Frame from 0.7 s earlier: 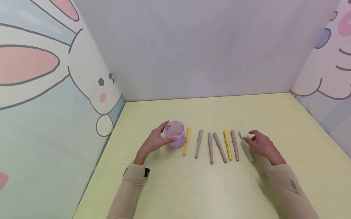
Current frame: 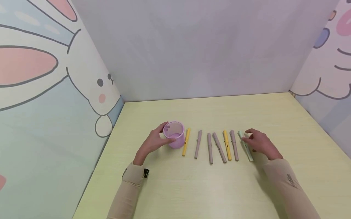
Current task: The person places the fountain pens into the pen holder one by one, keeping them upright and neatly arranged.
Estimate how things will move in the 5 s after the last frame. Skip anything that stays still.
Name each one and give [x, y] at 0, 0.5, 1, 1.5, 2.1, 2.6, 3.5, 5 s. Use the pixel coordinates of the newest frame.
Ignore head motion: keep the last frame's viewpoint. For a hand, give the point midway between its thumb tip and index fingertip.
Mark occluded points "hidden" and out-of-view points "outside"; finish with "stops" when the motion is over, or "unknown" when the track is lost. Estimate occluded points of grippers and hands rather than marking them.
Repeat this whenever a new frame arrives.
mint green fountain pen: [246, 146] [246, 146] [247, 146] [249, 147] [244, 141] [238, 137] [229, 132] [214, 125]
right hand: [247, 137] [244, 138] [246, 138] [246, 137] [245, 129] [241, 125] [232, 120] [218, 114]

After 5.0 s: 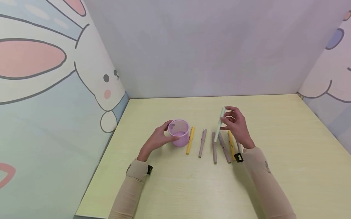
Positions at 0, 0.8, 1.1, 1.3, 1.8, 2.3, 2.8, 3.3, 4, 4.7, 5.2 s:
mint green fountain pen: [220, 125] [211, 123] [207, 122] [205, 122] [202, 119] [199, 118] [197, 117] [194, 117] [189, 121] [180, 128] [180, 128]
right hand: [224, 114] [215, 112] [212, 111] [211, 110] [208, 109] [206, 108] [205, 107] [200, 107] [193, 112] [198, 112] [209, 112]

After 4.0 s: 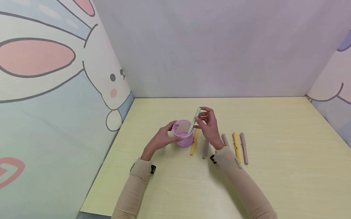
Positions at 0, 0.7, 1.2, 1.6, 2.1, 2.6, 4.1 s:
mint green fountain pen: [194, 122] [185, 129] stops
right hand: [198, 113] [203, 113] [215, 113] [226, 113] [236, 113] [246, 114] [255, 124]

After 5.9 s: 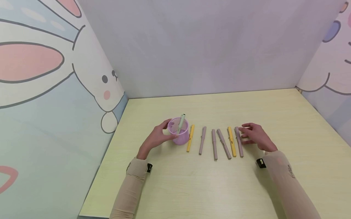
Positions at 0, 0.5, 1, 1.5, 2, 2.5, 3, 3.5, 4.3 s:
right hand: [243, 127] [241, 129] [239, 130] [238, 132] [238, 133] [239, 134] [239, 133] [240, 129] [240, 123]

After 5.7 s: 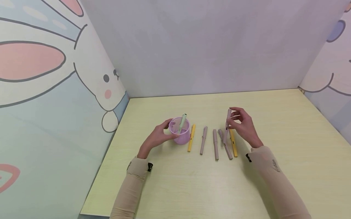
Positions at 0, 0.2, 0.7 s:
mauve fountain pen: [227, 127] [225, 126] [220, 125]

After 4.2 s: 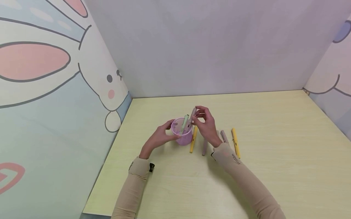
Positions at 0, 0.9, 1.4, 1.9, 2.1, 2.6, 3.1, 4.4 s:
right hand: [194, 112] [204, 112] [213, 110] [222, 108] [225, 108] [232, 109] [238, 112] [242, 122]

